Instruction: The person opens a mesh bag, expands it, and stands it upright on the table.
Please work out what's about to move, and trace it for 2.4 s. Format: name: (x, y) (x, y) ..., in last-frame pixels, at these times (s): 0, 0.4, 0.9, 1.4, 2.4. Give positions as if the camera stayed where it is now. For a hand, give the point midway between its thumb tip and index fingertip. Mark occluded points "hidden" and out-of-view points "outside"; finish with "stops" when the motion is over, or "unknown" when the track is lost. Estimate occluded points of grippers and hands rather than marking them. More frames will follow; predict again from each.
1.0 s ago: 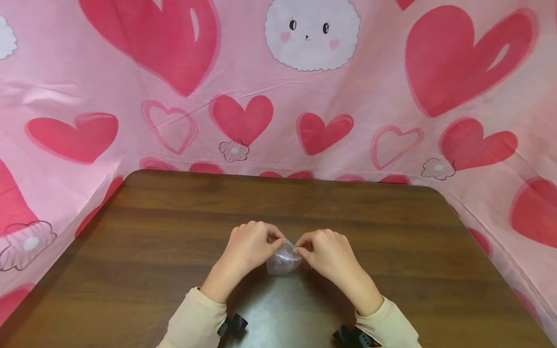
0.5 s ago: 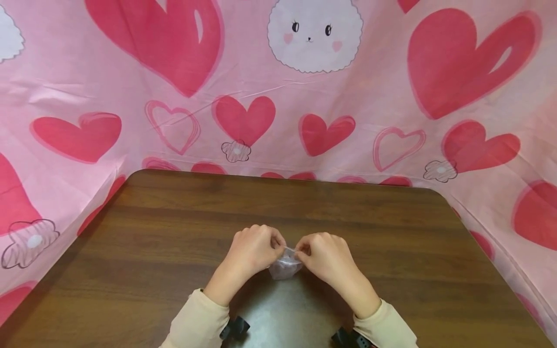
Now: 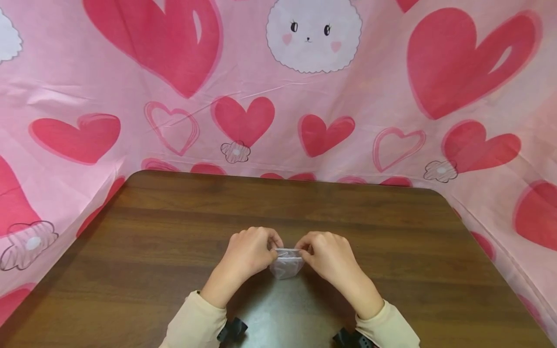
small translucent mesh drawstring bag: (286, 263) (285, 269) (289, 255) (290, 252) (294, 259)
left hand: (276, 253) (284, 252) (280, 245) (275, 243) (292, 242)
right hand: (301, 254) (295, 250) (296, 248) (306, 250) (305, 242)

